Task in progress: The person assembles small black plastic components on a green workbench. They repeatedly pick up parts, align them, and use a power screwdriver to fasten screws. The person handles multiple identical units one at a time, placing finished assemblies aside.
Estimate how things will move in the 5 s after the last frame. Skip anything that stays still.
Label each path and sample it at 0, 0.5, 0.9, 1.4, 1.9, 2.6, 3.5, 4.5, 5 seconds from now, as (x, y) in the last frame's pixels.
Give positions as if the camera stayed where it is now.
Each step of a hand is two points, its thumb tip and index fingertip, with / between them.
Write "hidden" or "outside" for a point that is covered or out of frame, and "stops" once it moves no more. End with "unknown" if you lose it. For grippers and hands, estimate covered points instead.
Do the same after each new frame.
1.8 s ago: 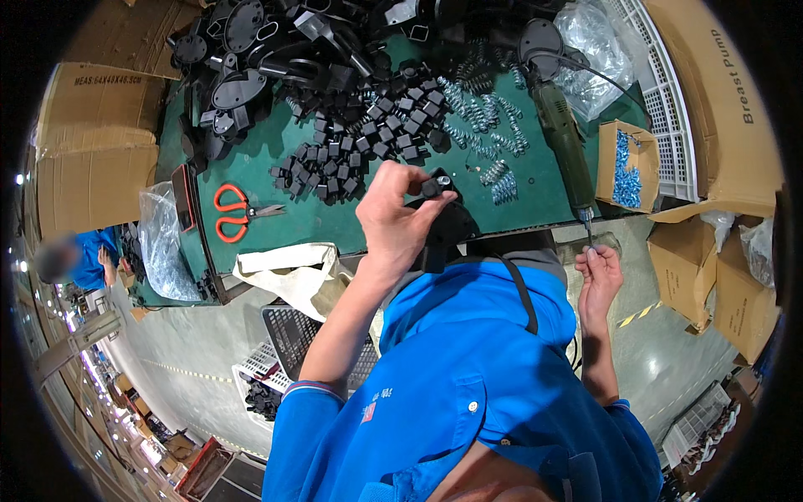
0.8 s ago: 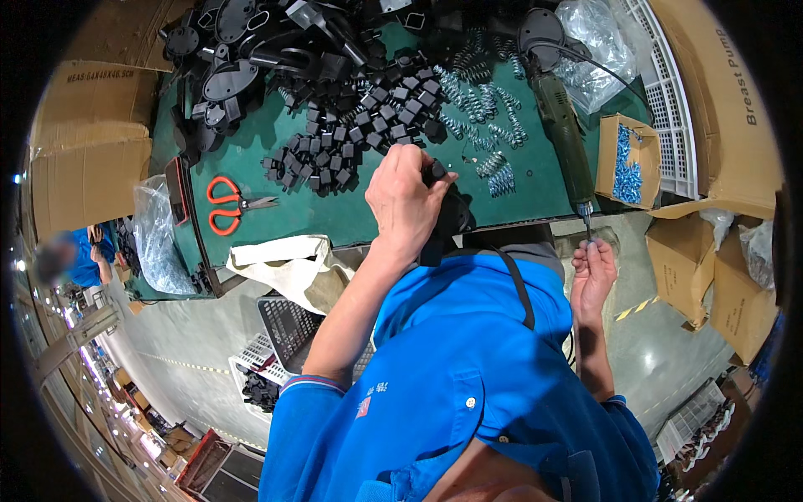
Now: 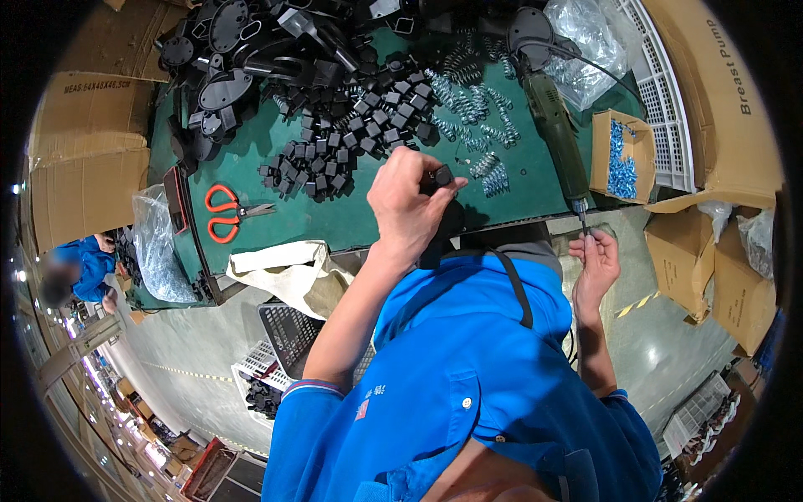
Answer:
round black plastic joint housing: (443, 218) (442, 218) (439, 219) (442, 221) (443, 215) (458, 223) (439, 234) (415, 214) (405, 210)
small black plastic button: (438, 177) (429, 174) (425, 175) (433, 175) (436, 175) (449, 180) (454, 207) hidden hidden
left hand: (455, 182)/(431, 173) (443, 181)/(418, 171) (441, 183)/(414, 172) (446, 181)/(419, 170) (435, 200)/(412, 171) (424, 193)/(439, 179) (432, 230)/(420, 195) (431, 216)/(421, 182) (420, 211)/(411, 178)
right hand: (590, 237)/(590, 231) (588, 239)/(589, 231) (588, 236)/(589, 227) (580, 214)/(594, 194) (441, 172)/(446, 162) (454, 178)/(448, 165) (460, 220)/(458, 196) (449, 199)/(442, 189) (589, 231)/(595, 225)

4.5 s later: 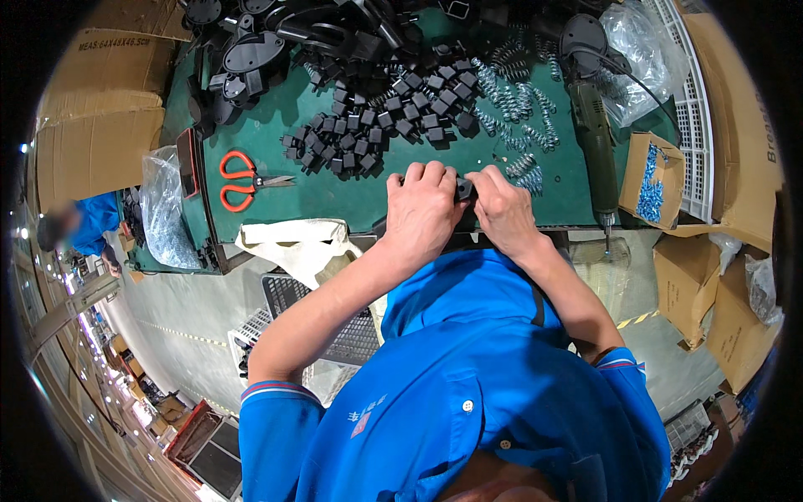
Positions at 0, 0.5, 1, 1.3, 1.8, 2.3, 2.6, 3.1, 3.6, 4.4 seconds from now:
green electric screwdriver: (595, 144) (595, 144) (595, 144) (595, 144) (601, 147) (698, 179) (663, 156) (597, 149) (572, 149) (561, 168)
round black plastic joint housing: (442, 203) (433, 198) (432, 190) (433, 194) (445, 198) (439, 201) stops
small blue screw: (607, 257) (607, 257) (601, 251) (602, 248) (605, 252) (535, 212) (509, 214) (457, 188) (453, 190) hidden
right hand: (478, 193)/(472, 182) (610, 245)/(616, 241) (594, 254)/(596, 256) (600, 252)/(610, 241) (589, 150)/(611, 123) (728, 191)/(714, 76) (704, 169)/(672, 54) (555, 166)/(549, 71) (526, 162)/(530, 78) (494, 204)/(502, 124)

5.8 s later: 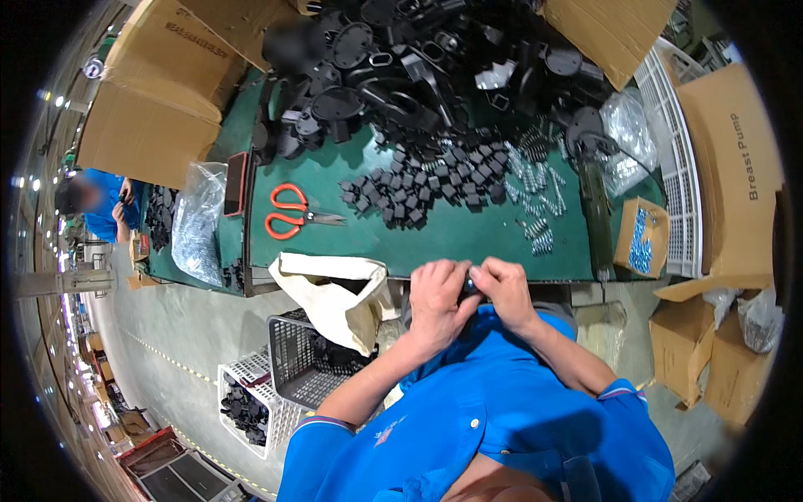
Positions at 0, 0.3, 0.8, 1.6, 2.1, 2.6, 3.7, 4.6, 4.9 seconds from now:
round black plastic joint housing: (464, 287) (451, 297) (433, 304) hidden hidden hidden hidden hidden hidden
round black plastic joint housing: hidden hidden hidden (325, 101) (446, 225) (488, 251) (507, 242) stops
small blue screw: hidden hidden hidden hidden hidden (647, 242) (596, 306) stops
left hand: (477, 297)/(470, 265) (463, 305)/(456, 278) (442, 313)/(430, 289) (342, 103)/(319, 98) (433, 241)/(440, 204) (508, 226)/(484, 225) (503, 174)/(493, 169) (493, 177)/(492, 167) (505, 187)/(508, 174)
right hand: (469, 271)/(483, 287) (453, 278)/(469, 294) (449, 297)/(458, 301) (533, 174)/(542, 146) (523, 199)/(528, 188) (642, 242)/(649, 235) (601, 309)/(601, 300) (596, 307)/(590, 299) (601, 307)/(590, 305)

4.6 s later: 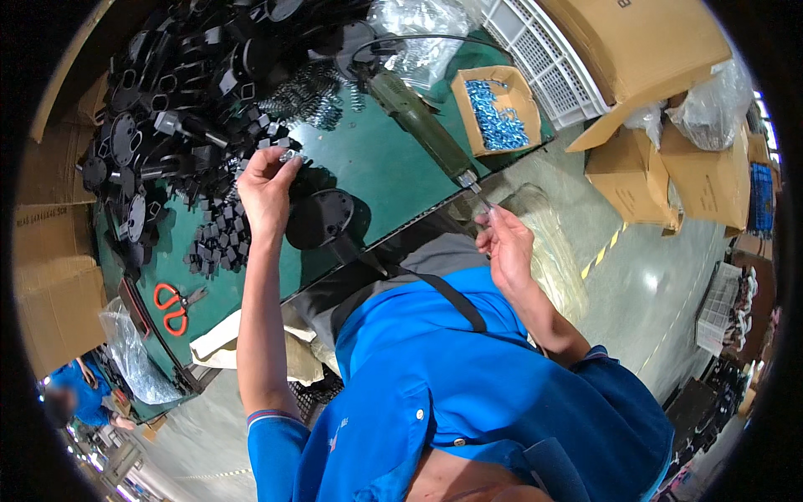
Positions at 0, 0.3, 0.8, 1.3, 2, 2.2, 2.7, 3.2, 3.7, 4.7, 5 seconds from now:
metal coil spring: (290, 157) (306, 154) (302, 171) (303, 166) (293, 161) (299, 164) (302, 160) (310, 171) (318, 195) (283, 186) (303, 173)
small blue screw: (492, 210) (496, 211) (473, 209) stops
left hand: (295, 161)/(289, 153) (309, 163)/(303, 149) (307, 183)/(298, 168) (305, 173)/(303, 173) (279, 160)/(298, 162) (285, 164)/(304, 184) (294, 175)/(288, 166) (298, 182)/(293, 172) (326, 211)/(304, 192) (284, 190)/(281, 187) (320, 176)/(306, 184)
right hand: (495, 212)/(485, 207) (501, 209)/(489, 212) (496, 195)/(497, 170) (304, 161)/(301, 153) (300, 142)/(302, 134) (300, 150)/(303, 159) (313, 147)/(319, 167) (316, 157)/(320, 173) (325, 173)/(318, 183) (330, 156)/(306, 141) (325, 157)/(309, 149)

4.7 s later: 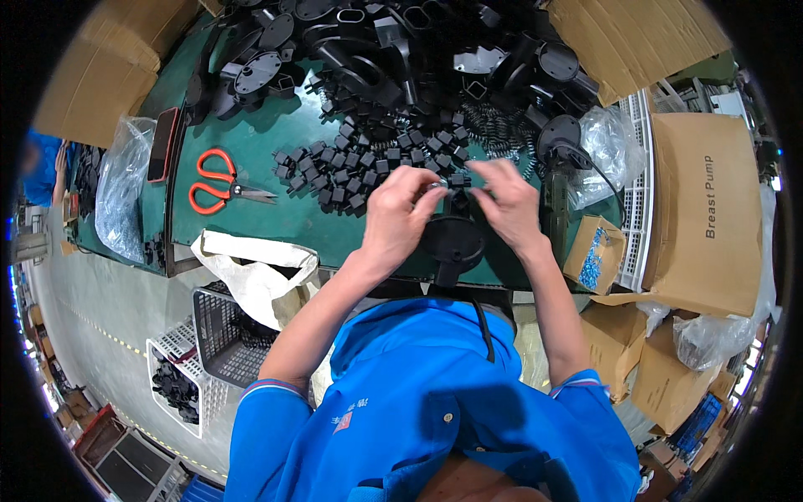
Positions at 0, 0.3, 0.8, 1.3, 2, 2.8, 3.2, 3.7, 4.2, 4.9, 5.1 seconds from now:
green electric screwdriver: (552, 222) (552, 222) (552, 222) (552, 222) (552, 222) (552, 222) (552, 222) (552, 222) (552, 222) (566, 229) (617, 237)
round black plastic joint housing: (453, 240) (453, 240) (456, 241) (456, 240) (453, 238) (455, 265) (443, 262) (438, 250) (433, 242) (419, 245) (416, 244)
small black plastic button: hidden (471, 178) (485, 197) (486, 198) (468, 202) (461, 221) (465, 241) hidden hidden hidden hidden
metal coil spring: (438, 184) (455, 186) hidden hidden (447, 203) hidden hidden hidden hidden hidden hidden
small blue screw: (552, 311) (552, 311) (552, 311) (552, 311) (552, 311) (552, 311) (552, 311) (552, 311) (552, 311) (523, 326) (513, 278)
left hand: (437, 189)/(433, 183) (465, 200)/(450, 196) (450, 205)/(435, 204) (456, 197)/(443, 194) (451, 221)/(438, 192) (435, 229)/(452, 227) (445, 247)/(446, 248) (452, 249)/(452, 218) (445, 248)/(438, 225) (432, 251)/(431, 229) (438, 252)/(448, 219)
right hand: (479, 190)/(475, 164) (471, 185)/(466, 169) (486, 208)/(485, 183) (487, 211)/(484, 192) (467, 209)/(473, 194) (457, 230)/(466, 213) (459, 255)/(464, 237) (466, 239)/(464, 227) (483, 248)/(492, 225) (542, 247)/(556, 224) (590, 253)/(605, 200)

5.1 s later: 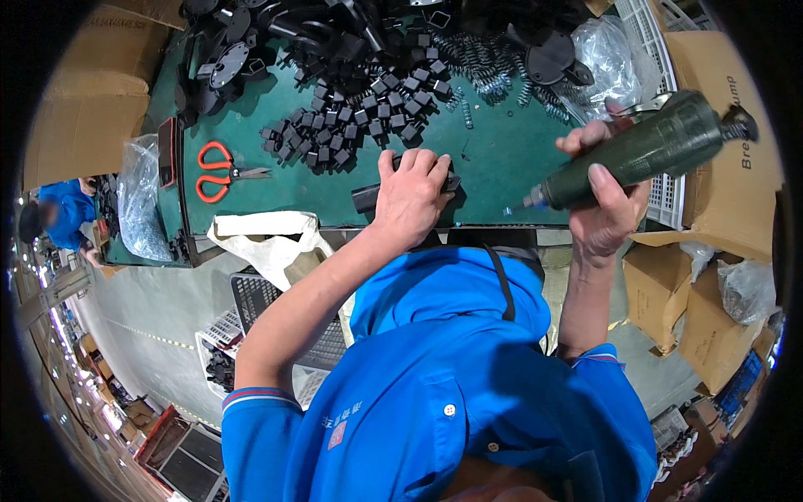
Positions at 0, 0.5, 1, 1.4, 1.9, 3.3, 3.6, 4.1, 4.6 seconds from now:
green electric screwdriver: (634, 153) (573, 134) (563, 136) (565, 146) (552, 165) (529, 152) stops
round black plastic joint housing: hidden hidden hidden hidden hidden hidden (347, 101) (436, 196) (438, 203)
small blue screw: (508, 211) (450, 179) (450, 178) (448, 176) hidden hidden hidden hidden hidden
small blue screw: hidden hidden hidden hidden hidden hidden (622, 187) (567, 260) (553, 248)
small cardboard box of screws: (629, 198) (629, 198) (629, 198) (629, 198) hidden (614, 180) (614, 186) stops
left hand: (445, 197)/(448, 159) (455, 194)/(452, 163) (455, 192)/(451, 167) (456, 194)/(452, 169) (452, 189)/(449, 171) (300, 58)/(325, 12) (336, 144)/(342, 99) (467, 153)/(457, 137) (445, 113)/(444, 97)
right hand: (598, 173)/(609, 109) (502, 148)/(531, 80) (496, 149)/(522, 83) (492, 157)/(521, 85) (462, 177)/(469, 118) (620, 185)/(626, 188) (619, 188)/(625, 191) (558, 263)/(568, 254) (544, 250)/(555, 241)

